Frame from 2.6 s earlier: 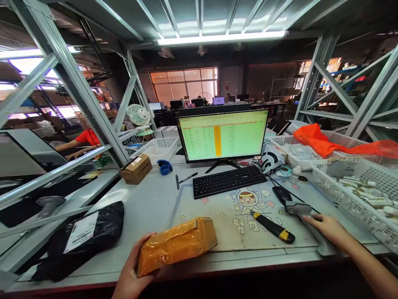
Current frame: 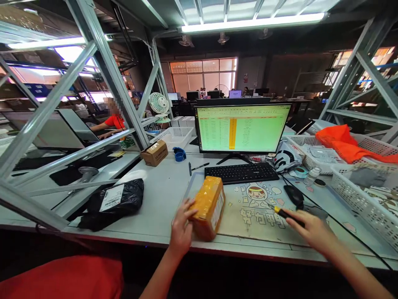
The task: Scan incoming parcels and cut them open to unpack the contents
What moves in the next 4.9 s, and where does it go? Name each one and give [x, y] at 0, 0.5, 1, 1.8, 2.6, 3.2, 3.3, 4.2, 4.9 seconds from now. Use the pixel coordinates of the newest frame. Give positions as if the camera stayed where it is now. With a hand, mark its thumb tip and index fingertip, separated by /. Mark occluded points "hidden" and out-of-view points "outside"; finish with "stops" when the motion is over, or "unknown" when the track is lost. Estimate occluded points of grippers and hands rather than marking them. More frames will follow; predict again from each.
yellow-taped cardboard parcel: [208, 208] [209, 223] [220, 217] [219, 217] [219, 220] [237, 217] [238, 217] [242, 218] [227, 204]
black and yellow utility knife: [287, 216] [277, 237] [248, 256] [285, 232] [294, 212] [240, 223] [239, 222] [289, 201] [252, 198]
left hand: [197, 221]/[202, 213] [185, 202]/[190, 195] [228, 245]/[221, 226] [232, 243]/[224, 231] [233, 245]/[226, 230] [224, 231]/[213, 211] unknown
right hand: [287, 217]/[282, 208] [277, 242]/[270, 228] [260, 266]/[247, 247] [289, 237]/[280, 223] [290, 213]/[286, 204] [244, 227]/[236, 216] [241, 227]/[234, 216] [297, 200]/[293, 194] [253, 197]/[246, 190]

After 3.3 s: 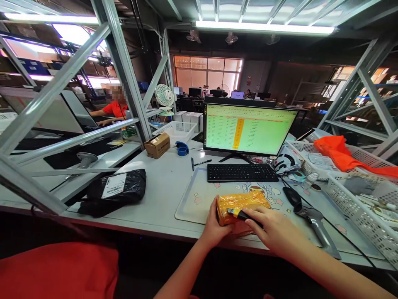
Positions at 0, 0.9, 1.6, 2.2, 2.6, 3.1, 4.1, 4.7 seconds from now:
yellow-taped cardboard parcel: [242, 212] [247, 213] [232, 199] [253, 214] [249, 212] [252, 222] [245, 220] [243, 218]
black and yellow utility knife: [245, 216] [290, 201] [257, 194] [250, 222] [285, 202] [269, 229] hidden [289, 222]
right hand: [247, 220]/[240, 210] [298, 201]/[294, 195] [259, 193]/[251, 187] [253, 228]/[245, 217] [293, 206]/[288, 199] [278, 232]/[267, 219] [271, 203]/[268, 197] [262, 204]/[256, 195]

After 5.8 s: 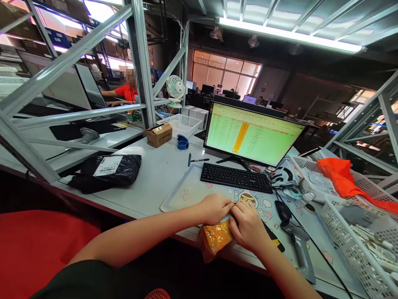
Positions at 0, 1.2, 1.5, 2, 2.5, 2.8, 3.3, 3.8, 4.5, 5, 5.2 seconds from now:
yellow-taped cardboard parcel: [219, 233] [221, 233] [226, 231] [236, 238] [238, 242] [234, 235] [232, 233] [232, 236] [230, 233] [236, 232] [237, 233]
black and yellow utility knife: [273, 238] [273, 238] [273, 238] [273, 238] [273, 238] [273, 238] [273, 238] [273, 238] [285, 227] [259, 241] [260, 242]
white product box with black logo: [226, 218] [230, 216] [234, 224] [241, 233] [241, 237] [236, 230] [235, 229] [234, 233] [236, 227] [240, 227] [240, 227]
left hand: [234, 206]/[229, 215] [235, 205]/[229, 214] [234, 203]/[228, 213] [228, 247]/[227, 234] [230, 241]/[218, 237] [223, 226]/[216, 232] [226, 242]/[216, 238] [219, 234]/[211, 244] [223, 225]/[215, 231] [230, 226]/[222, 235] [231, 225]/[224, 235]
right hand: [232, 217]/[231, 219] [234, 221]/[238, 230] [244, 230]/[247, 243] [254, 244]/[252, 251] [255, 254]/[251, 256] [253, 248]/[248, 250] [248, 237]/[244, 244] [249, 243]/[243, 246] [279, 233]/[283, 226] [274, 254]/[258, 234] [274, 252]/[255, 233]

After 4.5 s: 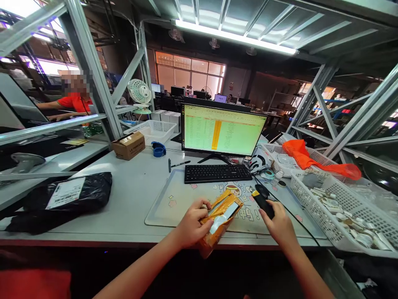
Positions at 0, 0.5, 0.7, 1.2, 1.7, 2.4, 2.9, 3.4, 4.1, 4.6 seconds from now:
yellow-taped cardboard parcel: [219, 222] [224, 219] [224, 220] [227, 219] [223, 218] [214, 213] [218, 213] [220, 215] [208, 216] [208, 213]
black and yellow utility knife: [263, 203] [243, 220] [243, 221] [243, 224] [246, 214] [266, 220] stops
white product box with black logo: [223, 215] [226, 214] [227, 214] [230, 212] [225, 213] [215, 205] [220, 204] [222, 203] [209, 205] [211, 203]
left hand: [211, 217]/[205, 225] [217, 216]/[212, 226] [218, 215]/[213, 226] [222, 215]/[218, 226] [219, 214]/[212, 223] [207, 208]/[198, 217] [201, 194]/[201, 200] [202, 188]/[204, 195] [190, 173]/[189, 181] [209, 187]/[205, 197]
right hand: [260, 210]/[262, 204] [257, 227]/[242, 215] [256, 226]/[239, 215] [252, 233]/[250, 229] [242, 220]/[244, 213] [222, 199]/[222, 187] [239, 210]/[231, 191] [239, 212]/[238, 208] [232, 206]/[225, 191] [234, 198]/[226, 189]

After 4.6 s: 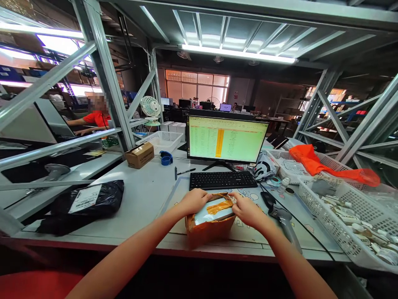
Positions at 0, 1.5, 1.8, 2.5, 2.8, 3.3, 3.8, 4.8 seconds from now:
yellow-taped cardboard parcel: [211, 220] [213, 226] stops
left hand: [212, 194]/[208, 204] [215, 199]/[209, 207] [217, 200]/[210, 208] [216, 200]/[210, 208] [215, 200]/[210, 208] [220, 204]/[209, 209] [215, 203]/[209, 207] [217, 202]/[218, 202]
right hand: [236, 205]/[229, 196] [230, 209]/[229, 209] [228, 212]/[230, 213] [226, 211]/[227, 211] [222, 212]/[223, 213] [219, 207]/[222, 209] [248, 201]/[246, 207] [233, 206]/[239, 210]

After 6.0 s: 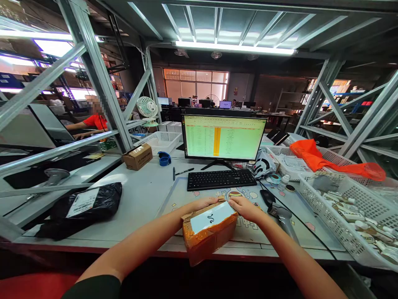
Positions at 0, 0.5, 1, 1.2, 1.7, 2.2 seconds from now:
yellow-taped cardboard parcel: [210, 230] [211, 220] [220, 220] [222, 219] [227, 221] [220, 230]
white product box with black logo: [211, 218] [214, 206] [222, 210] [221, 214] [228, 215] [234, 226]
left hand: [224, 200]/[224, 208] [205, 197]/[206, 191] [203, 232]/[207, 235] [200, 235]/[204, 240] [219, 247]/[204, 227] [211, 247]/[207, 212]
right hand: [228, 201]/[233, 209] [210, 254]/[202, 228] [228, 242]/[225, 237] [227, 239]/[224, 242] [234, 227]/[226, 217] [241, 238]/[234, 218]

